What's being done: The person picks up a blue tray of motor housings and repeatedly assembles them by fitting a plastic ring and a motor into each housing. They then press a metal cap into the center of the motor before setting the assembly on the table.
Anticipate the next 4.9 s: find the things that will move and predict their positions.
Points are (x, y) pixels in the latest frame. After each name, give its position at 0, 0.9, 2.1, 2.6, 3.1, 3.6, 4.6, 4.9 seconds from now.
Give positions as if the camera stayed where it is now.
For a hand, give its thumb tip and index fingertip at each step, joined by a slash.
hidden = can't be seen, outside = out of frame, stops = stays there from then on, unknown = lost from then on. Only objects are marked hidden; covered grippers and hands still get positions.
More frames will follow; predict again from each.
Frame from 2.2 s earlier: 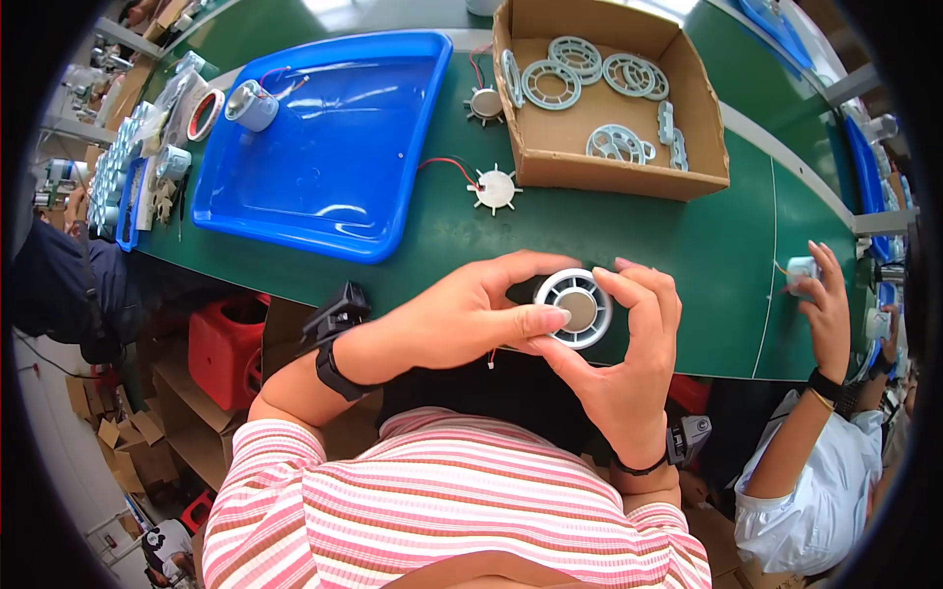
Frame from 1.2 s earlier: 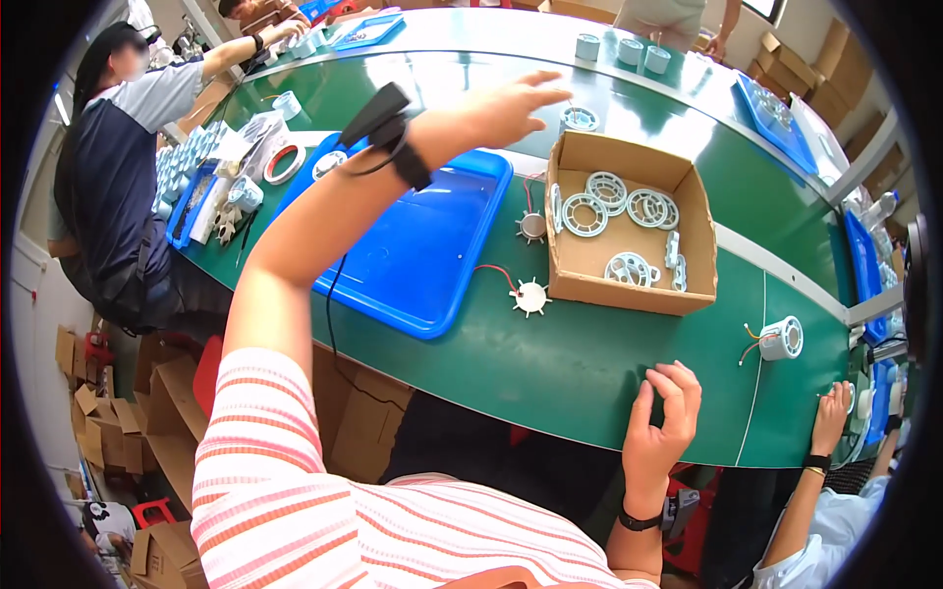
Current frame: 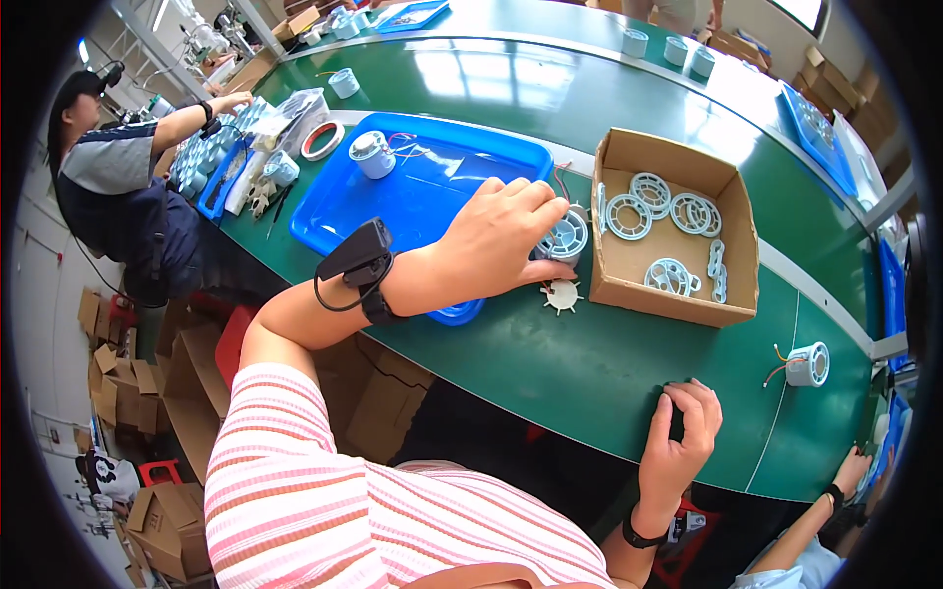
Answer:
light blue motor housing with metal cap: (373, 155) (412, 149) (551, 355) (582, 380) (597, 401) (596, 403) (786, 384) (795, 389)
light blue spoked plastic ring: (667, 278) (667, 278) (650, 371) (639, 389) (599, 401) (598, 406) (797, 386) (803, 389)
small three-hole plastic bracket: hidden hidden (730, 383) (730, 383) (730, 383) (730, 383) (730, 383) (735, 335)
left hand: (564, 271)/(562, 212) (430, 168)/(427, 124) (545, 390)/(573, 312) (572, 415)/(601, 344) (584, 431)/(622, 376) (576, 437)/(614, 384) (575, 446)/(614, 402) (549, 443)/(603, 394)
right hand: (666, 401)/(667, 396) (713, 317)/(714, 305) (635, 410)/(647, 385) (615, 416)/(656, 356) (594, 440)/(622, 366) (598, 442)/(611, 371) (781, 392)/(810, 363) (729, 390)/(735, 365)

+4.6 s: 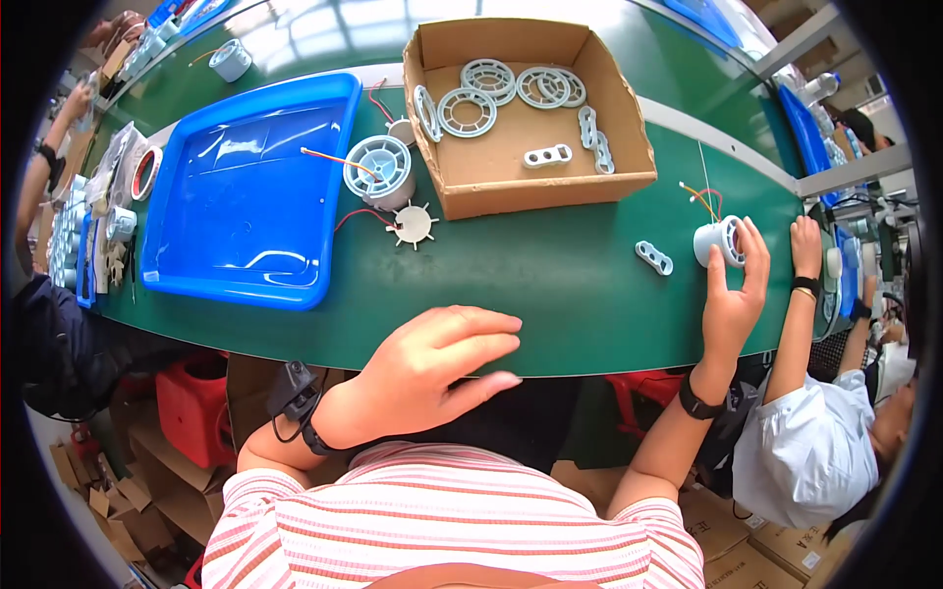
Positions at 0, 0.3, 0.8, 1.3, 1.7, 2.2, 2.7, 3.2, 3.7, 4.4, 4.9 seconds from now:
light blue motor housing: (230, 60) (230, 60) (230, 60) (230, 60) (230, 60) (303, 35) (363, 149) (449, 316) (491, 304) (505, 310) (504, 321)
small three-hole plastic bracket: (654, 258) (642, 203) (609, 105) (517, 120) (520, 124) (581, 111) stops
spoked metal cap with red wire: (413, 224) (413, 224) (413, 224) (413, 224) (413, 224) (413, 224) (413, 224) (413, 224) (413, 224) (415, 220) (376, 210)
left hand: (500, 382)/(520, 322) (474, 384)/(508, 315) (467, 385)/(505, 319) (474, 378)/(507, 314) (397, 410)/(392, 371) (318, 34)/(301, 9) (387, 195)/(386, 84) (424, 350)/(431, 283) (459, 367)/(465, 359) (385, 236)/(397, 217) (352, 246)/(350, 228)
right hand: (714, 251)/(739, 215) (653, 263)/(651, 235) (592, 108)/(583, 82) (508, 123)/(508, 116) (530, 128)/(533, 122) (469, 345)/(466, 339) (473, 331)/(473, 310) (474, 357)/(480, 274) (460, 324)/(465, 268) (473, 337)/(484, 273) (490, 365)/(521, 305)

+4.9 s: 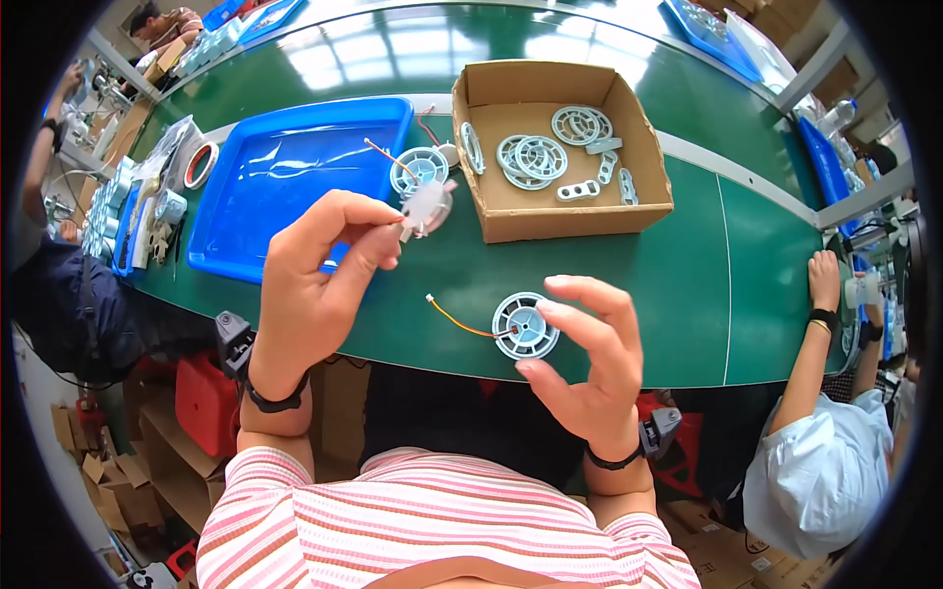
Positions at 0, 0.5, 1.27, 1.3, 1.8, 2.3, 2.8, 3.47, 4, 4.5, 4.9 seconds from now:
light blue motor housing: (420, 172) (420, 172) (420, 172) (420, 172) (420, 172) (420, 172) (420, 172) (428, 177) (522, 332) stops
light blue motor housing: (526, 325) (526, 325) (526, 325) (526, 325) (535, 326) (539, 336) (541, 343) (708, 281) (687, 289) hidden hidden
spoked metal cap with red wire: (426, 209) (563, 317) (540, 328) (539, 327) (544, 332) (547, 338) (548, 350) (722, 279) hidden hidden hidden
left hand: (400, 240)/(401, 225) (523, 323)/(524, 314) (486, 334)/(495, 330) (486, 335)/(495, 332) (502, 343)/(497, 343) (502, 354)/(492, 353) (504, 351)/(496, 352) (431, 201)/(422, 147) (482, 356)/(487, 329) (467, 324)/(468, 310) (437, 172)/(443, 152)
right hand: (512, 364)/(544, 300) (542, 358)/(573, 295) (549, 353)/(539, 328) (549, 352)/(538, 327) (556, 362)/(542, 332) (556, 368)/(543, 339) (527, 375)/(532, 348) (705, 297)/(726, 274) (501, 356)/(500, 296) (499, 354)/(491, 316) (483, 370)/(497, 302)

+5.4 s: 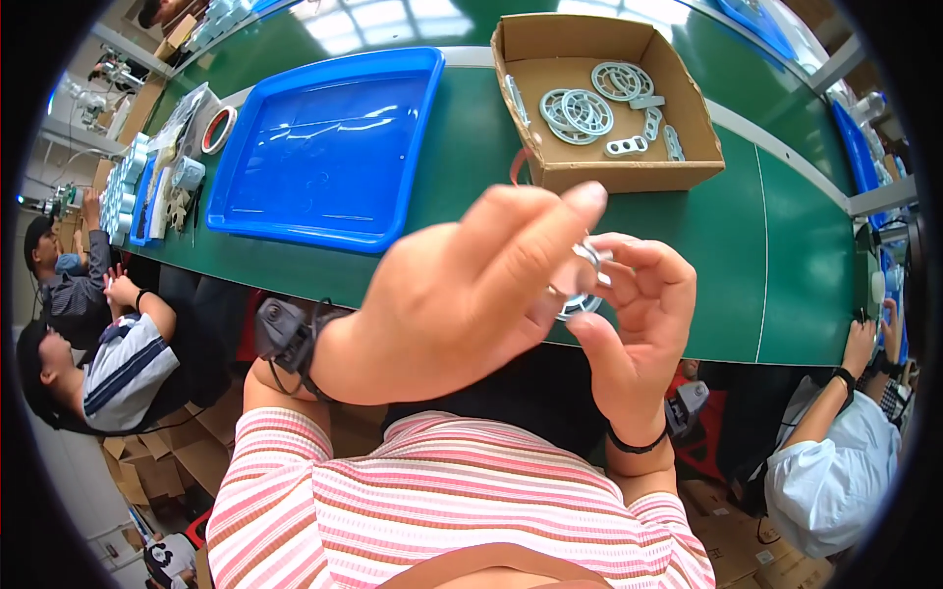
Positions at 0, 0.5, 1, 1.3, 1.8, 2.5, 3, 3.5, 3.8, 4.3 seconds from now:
light blue motor housing: (578, 299) (578, 299) (578, 299) (578, 299) (568, 287) (575, 289) (570, 294) (573, 296) (563, 297) (687, 253)
spoked metal cap with red wire: (579, 269) (593, 290) (585, 290) (584, 289) (580, 295) (581, 289) (572, 292) (575, 298) (562, 316) (701, 253)
left hand: (531, 274)/(600, 200) (542, 293)/(571, 276) (534, 294)/(549, 282) (527, 312)/(534, 301) (526, 311)/(534, 308) (533, 298)/(537, 297) (550, 330)/(576, 274) (563, 334)/(579, 261) (562, 330)/(583, 262) (543, 323)/(561, 253)
right hand: (579, 308)/(620, 253) (590, 320)/(615, 265) (586, 327)/(594, 276) (593, 315)/(586, 276) (591, 326)/(583, 285) (589, 317)/(589, 282) (577, 322)/(578, 291) (576, 334)/(575, 300) (578, 356)/(596, 322) (674, 271)/(703, 222)

